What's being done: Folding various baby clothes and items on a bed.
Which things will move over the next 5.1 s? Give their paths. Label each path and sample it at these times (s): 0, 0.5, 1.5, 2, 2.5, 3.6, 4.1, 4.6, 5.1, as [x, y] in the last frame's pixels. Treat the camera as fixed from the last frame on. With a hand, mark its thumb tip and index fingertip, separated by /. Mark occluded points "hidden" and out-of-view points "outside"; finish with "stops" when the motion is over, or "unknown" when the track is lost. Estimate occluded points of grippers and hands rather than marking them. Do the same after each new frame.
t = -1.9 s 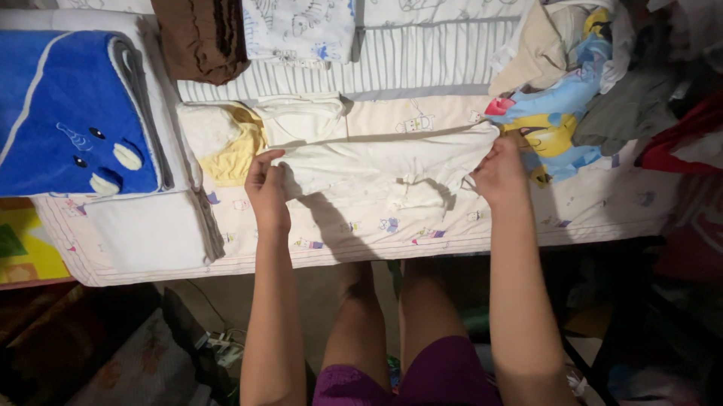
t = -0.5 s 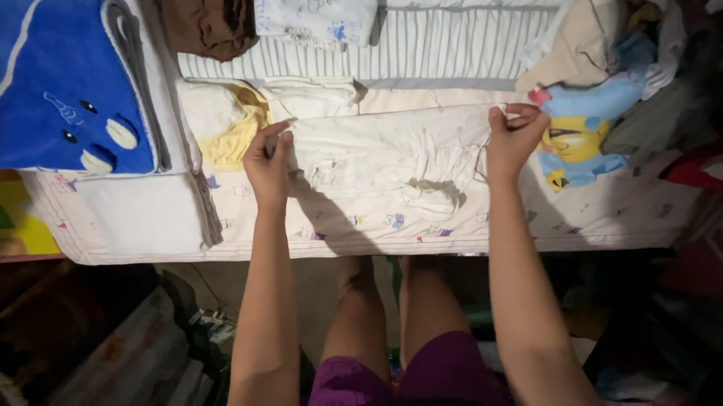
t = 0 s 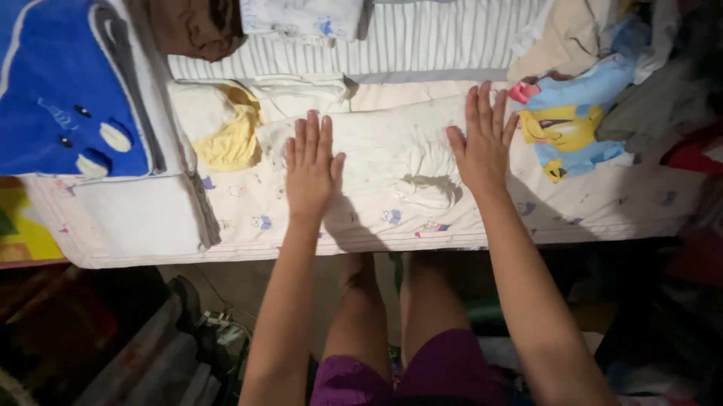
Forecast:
white dotted baby onesie: [384, 147] [381, 138] [384, 140] [379, 150] [377, 149] [357, 146] [363, 150] [378, 143] [396, 140]
left hand: [342, 152]/[324, 117] [421, 204]/[407, 177] [337, 168]/[337, 173] [303, 145]/[305, 148] [303, 154]/[286, 146] [295, 156]/[248, 158] [290, 165]/[256, 160] [296, 166]/[287, 154] [418, 209]/[405, 148]
right hand: [447, 129]/[474, 88] [443, 141]/[446, 106] [425, 151]/[436, 145] [419, 121]/[442, 123] [427, 123]/[438, 91] [353, 165]/[377, 114] [326, 178]/[339, 128] [327, 157]/[326, 125] [415, 148]/[428, 123]

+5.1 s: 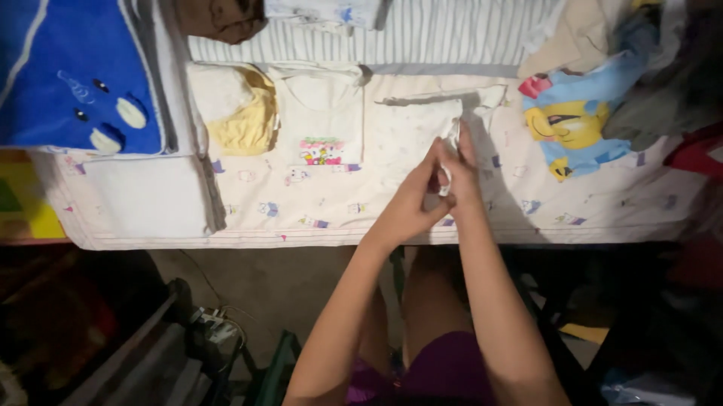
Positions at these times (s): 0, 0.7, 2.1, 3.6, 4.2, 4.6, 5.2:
white dotted baby onesie: [424, 135] [481, 131] [484, 98] [390, 153] [274, 140] [258, 204] [289, 138]
white baby shirt with pink print: [320, 115] [320, 115] [320, 115] [320, 115] [320, 115] [311, 100] [441, 109]
left hand: [449, 202]/[439, 141] [435, 159]/[433, 118] [446, 143]/[446, 107] [397, 223]/[391, 201] [307, 165]/[277, 129] [290, 227]/[270, 194] [319, 161]/[299, 119]
right hand: [441, 144]/[452, 120] [488, 133]/[515, 106] [460, 123]/[473, 87] [433, 163]/[421, 141] [369, 118]/[367, 102] [345, 110]/[365, 99] [462, 120]/[478, 90]

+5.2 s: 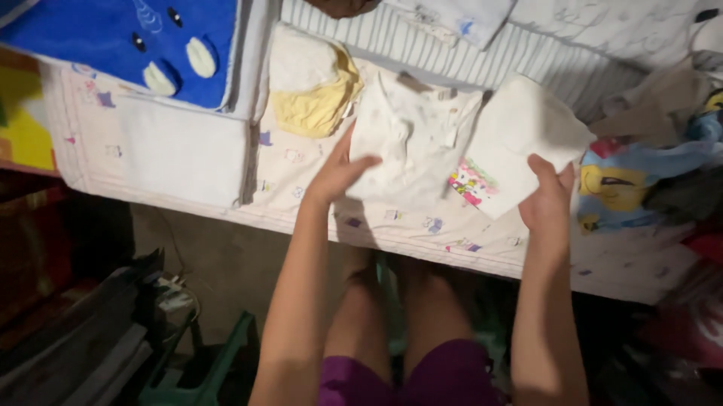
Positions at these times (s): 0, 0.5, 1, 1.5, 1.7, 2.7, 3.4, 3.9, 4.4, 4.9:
white dotted baby onesie: [412, 141] [424, 119] [420, 110] [383, 89] [383, 89] hidden hidden hidden hidden hidden
white baby shirt with pink print: [517, 144] [498, 156] [472, 154] [451, 143] [436, 134] [393, 118] [408, 117] stops
gray printed T-shirt: [683, 201] [683, 201] [683, 201] [683, 201] [683, 201] [683, 201] [683, 201] [683, 201] [719, 170] outside
left hand: [379, 162]/[366, 115] [371, 147]/[357, 114] [407, 132]/[403, 128] [398, 135]/[391, 124] [378, 112]/[367, 103] [366, 158]/[363, 115] [402, 145]/[401, 110] [533, 183]/[569, 149] [674, 242]/outside outside
right hand: [528, 158]/[545, 134] [514, 172]/[524, 145] [493, 176]/[500, 141] [472, 160]/[475, 121] [459, 152]/[458, 117] [418, 135]/[454, 97] [402, 128]/[407, 91] [557, 182]/[603, 150] [706, 210]/outside outside

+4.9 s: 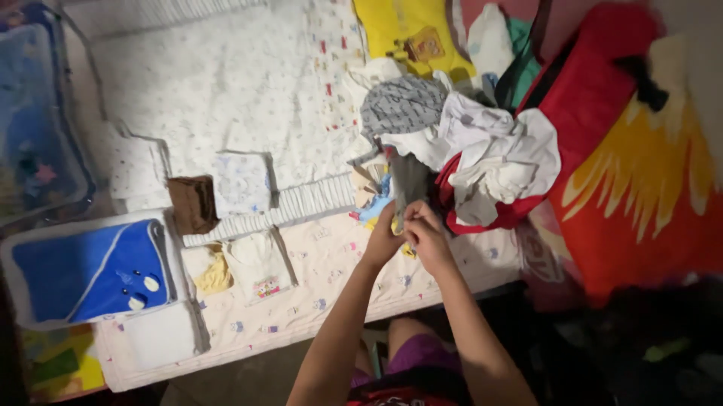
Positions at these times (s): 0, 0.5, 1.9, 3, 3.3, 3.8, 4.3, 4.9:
gray printed T-shirt: [409, 186] [368, 239] [280, 217] [309, 243] [268, 249] [292, 253] [301, 274] [274, 270]
left hand: [415, 237]/[399, 199] [346, 234]/[337, 226] [202, 239]/[205, 236] [307, 248]/[312, 240] [279, 256]/[275, 227] [285, 279]/[306, 270] [253, 294]/[287, 285] [167, 321]/[202, 319]
right hand: [408, 224]/[409, 220] [414, 201]/[418, 191] [313, 197]/[300, 185] [217, 345]/[218, 341] [214, 352]/[204, 345] [240, 221]/[260, 218] [264, 229]/[258, 210] [350, 163]/[352, 156]

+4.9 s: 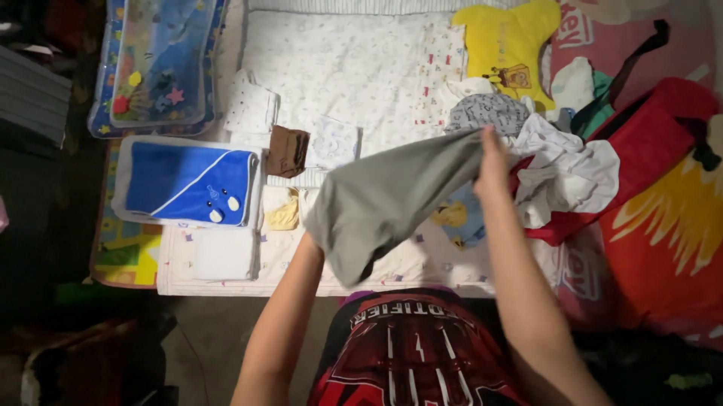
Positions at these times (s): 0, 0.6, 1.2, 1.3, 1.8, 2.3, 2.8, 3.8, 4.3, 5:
gray printed T-shirt: [384, 201] [373, 197] [400, 205] [400, 210] [383, 193] [358, 184] [394, 208] [450, 233] [443, 230] [365, 209]
left hand: [327, 190]/[362, 192] [343, 175]/[383, 176] [383, 198]/[402, 194] [382, 204]/[397, 192] [338, 196]/[331, 196] [384, 208]/[377, 179] [354, 229]/[353, 210] [388, 288]/[389, 276] [377, 242]/[374, 233] [282, 201]/[291, 198]
right hand: [487, 127]/[478, 130] [440, 160]/[425, 160] [394, 187]/[395, 175] [393, 187]/[400, 183] [410, 175]/[423, 176] [379, 199]/[381, 182] [415, 191]/[398, 170] [485, 256]/[469, 219] [495, 234]/[493, 226] [480, 230]/[483, 224]

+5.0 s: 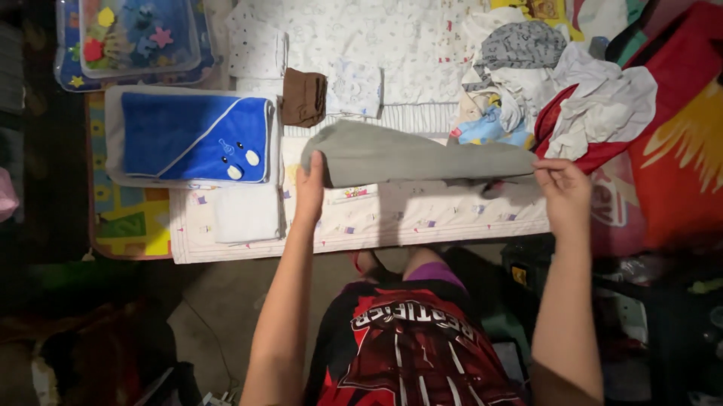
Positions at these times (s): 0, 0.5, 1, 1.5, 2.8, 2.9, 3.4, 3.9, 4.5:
gray printed T-shirt: [407, 156] [402, 153] [408, 126] [405, 121] [372, 173] [374, 175] stops
left hand: [315, 154]/[322, 150] [269, 137]/[279, 125] [259, 121]/[270, 132] [252, 130]/[242, 118] [319, 213]/[324, 209] [319, 217]/[324, 211] [330, 227]/[333, 209] [408, 198]/[395, 192] [430, 194]/[434, 181]
right hand: [536, 170]/[538, 163] [546, 139]/[555, 125] [556, 101]/[570, 86] [573, 80]/[593, 61] [445, 211]/[447, 204] [446, 215]/[447, 208] [446, 225]/[447, 217] [433, 191]/[437, 192] [441, 194]/[448, 182]

